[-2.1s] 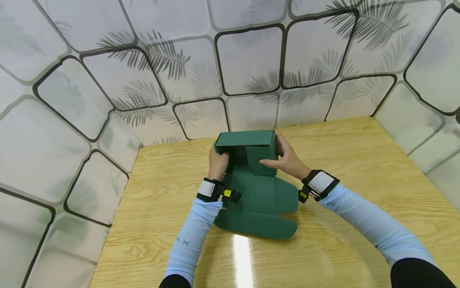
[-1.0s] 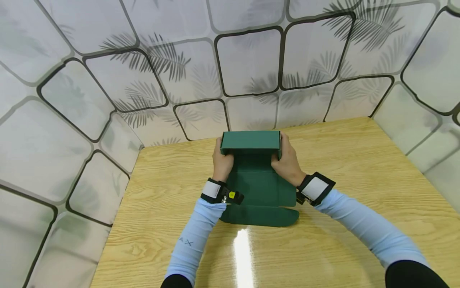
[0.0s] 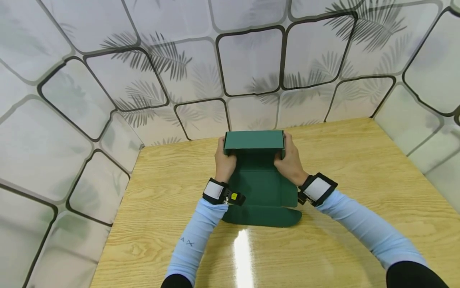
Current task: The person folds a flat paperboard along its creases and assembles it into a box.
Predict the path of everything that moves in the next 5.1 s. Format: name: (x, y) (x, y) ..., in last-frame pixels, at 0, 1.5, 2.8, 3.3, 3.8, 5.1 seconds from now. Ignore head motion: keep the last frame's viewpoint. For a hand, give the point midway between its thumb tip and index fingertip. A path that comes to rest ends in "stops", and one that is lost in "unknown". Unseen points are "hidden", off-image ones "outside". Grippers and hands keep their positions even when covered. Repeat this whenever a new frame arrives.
green paperboard box: (255, 171) (237, 213) (254, 158) (260, 162) (262, 164) (263, 168)
left hand: (232, 142) (265, 183) (219, 135) (242, 145) (246, 151) (248, 156)
right hand: (278, 142) (256, 226) (270, 182) (266, 188) (260, 191) (309, 120)

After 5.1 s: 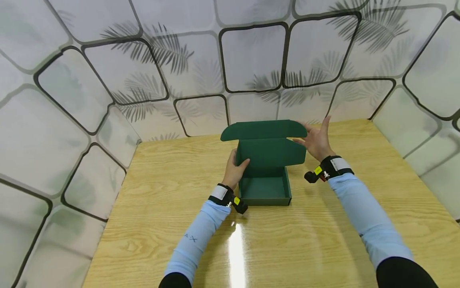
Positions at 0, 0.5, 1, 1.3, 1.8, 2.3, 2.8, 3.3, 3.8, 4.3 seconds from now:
green paperboard box: (263, 166) (262, 164) (266, 163) (265, 166) (266, 176) (264, 188) (264, 185) (263, 176) stops
left hand: (248, 153) (246, 155) (250, 158) (251, 161) (255, 175) (250, 180) (246, 173) (246, 171) (245, 169) (246, 151)
right hand: (310, 119) (291, 130) (283, 134) (283, 143) (276, 162) (278, 190) (276, 182) (279, 174) (278, 172) (269, 153)

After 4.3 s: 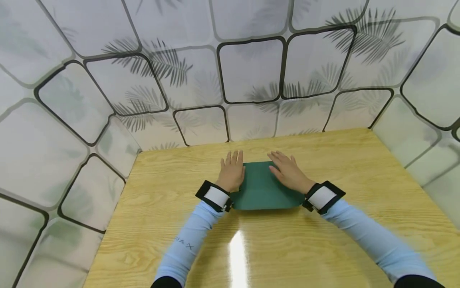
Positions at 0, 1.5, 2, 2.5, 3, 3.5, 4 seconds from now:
green paperboard box: (263, 186) (261, 184) (262, 183) (262, 183) (261, 184) (262, 184) (261, 175)
left hand: (245, 161) (243, 171) (239, 168) (231, 176) (238, 178) (239, 179) (235, 171)
right hand: (268, 163) (271, 169) (275, 162) (290, 167) (282, 175) (281, 174) (281, 167)

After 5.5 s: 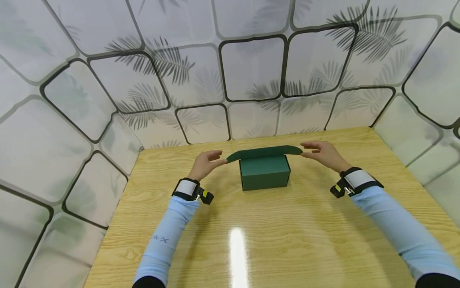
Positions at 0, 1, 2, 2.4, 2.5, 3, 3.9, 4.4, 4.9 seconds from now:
left hand: (225, 156) (237, 161) (241, 152) (240, 155) (241, 155) (243, 163) (243, 167) stops
right hand: (300, 149) (289, 152) (284, 149) (284, 150) (284, 152) (283, 163) (282, 157) (283, 160) (284, 161)

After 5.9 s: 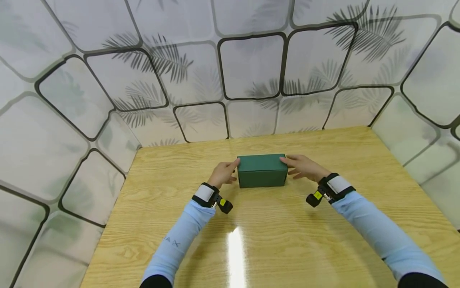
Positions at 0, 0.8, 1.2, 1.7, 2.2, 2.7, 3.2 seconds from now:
left hand: (238, 162) (241, 162) (245, 171) (244, 174) stops
right hand: (283, 157) (279, 160) (277, 167) (277, 171) (277, 172) (278, 175) unknown

